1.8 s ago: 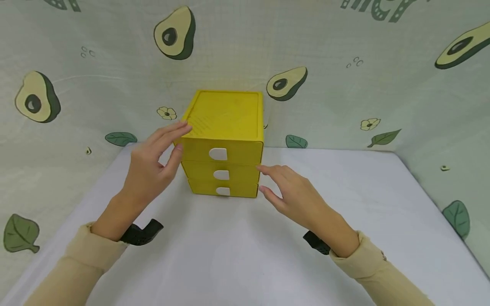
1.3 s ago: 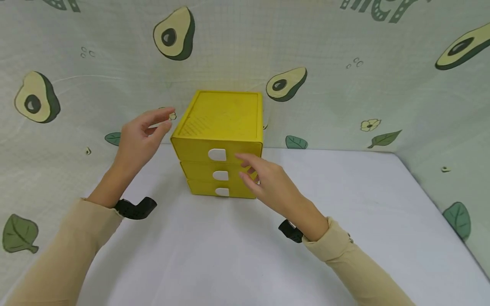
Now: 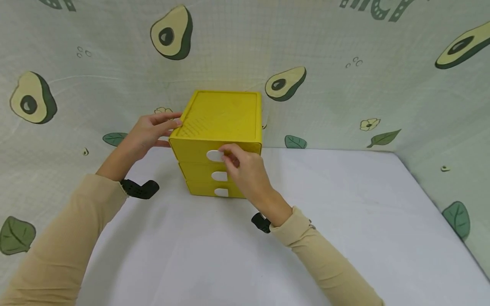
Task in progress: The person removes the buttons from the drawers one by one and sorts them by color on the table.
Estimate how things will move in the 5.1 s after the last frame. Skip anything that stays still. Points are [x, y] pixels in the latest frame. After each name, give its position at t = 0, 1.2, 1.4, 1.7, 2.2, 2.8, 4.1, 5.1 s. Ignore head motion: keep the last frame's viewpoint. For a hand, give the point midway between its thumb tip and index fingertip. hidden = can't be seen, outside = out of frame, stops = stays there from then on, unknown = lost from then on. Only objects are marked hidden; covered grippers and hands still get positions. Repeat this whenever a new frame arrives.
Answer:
yellow plastic drawer with white handle: [215, 154] [212, 161] [212, 162] [212, 163] [211, 168] [209, 175] [208, 185] [207, 185]
right hand: [221, 155] [219, 170] [219, 171] [218, 175] [216, 180] [214, 192] [213, 204] [235, 180]

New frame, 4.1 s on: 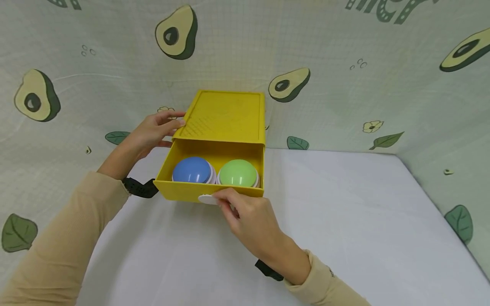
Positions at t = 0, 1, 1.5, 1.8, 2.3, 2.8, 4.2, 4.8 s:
green button with white base: [238, 174] [238, 174] [238, 174] [238, 174] [237, 174] [238, 172] [263, 151] [283, 159]
right hand: [217, 204] [240, 181] [234, 173] [231, 180] [231, 187] [231, 181] [255, 158] [280, 163]

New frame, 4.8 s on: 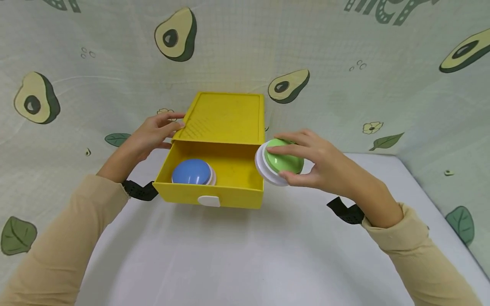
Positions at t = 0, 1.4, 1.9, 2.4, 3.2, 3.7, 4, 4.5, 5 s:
green button with white base: [280, 162] [303, 175] [296, 180] [290, 185] [284, 188] [284, 188] [290, 188] stops
right hand: [279, 165] [298, 177] [292, 181] [286, 184] [280, 186] [281, 186] [280, 180] [281, 167] [273, 159]

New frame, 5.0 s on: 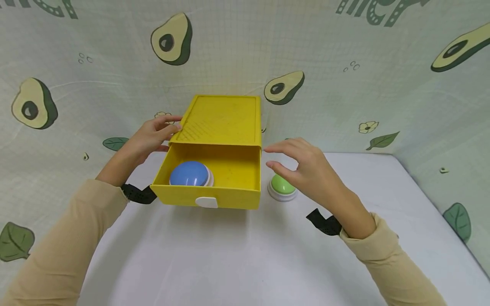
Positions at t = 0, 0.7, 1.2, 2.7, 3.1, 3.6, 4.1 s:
right hand: [269, 159] [230, 163] [207, 167] [185, 181] [184, 181] [186, 177] [188, 175]

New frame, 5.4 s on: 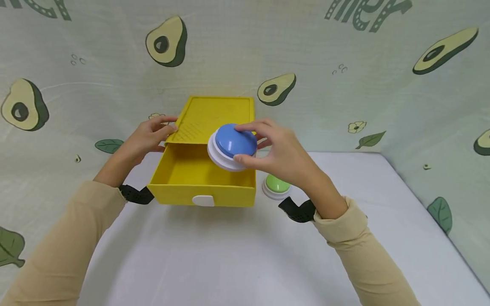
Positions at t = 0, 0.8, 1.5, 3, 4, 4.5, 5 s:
blue button with white base: [232, 147] [287, 161] [303, 170] [314, 184] stops
right hand: [236, 146] [295, 163] [308, 171] [319, 183] [318, 185] [318, 182] [306, 176]

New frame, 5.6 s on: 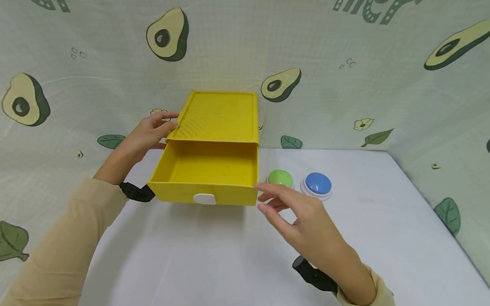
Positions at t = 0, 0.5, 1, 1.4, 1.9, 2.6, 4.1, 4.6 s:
yellow plastic drawer with white handle: [206, 184] [206, 184] [206, 184] [205, 183] [207, 176] [209, 163] [212, 153] [213, 153]
right hand: [260, 201] [213, 212] [210, 203] [209, 199] [210, 190] [215, 171] [217, 155] [222, 160]

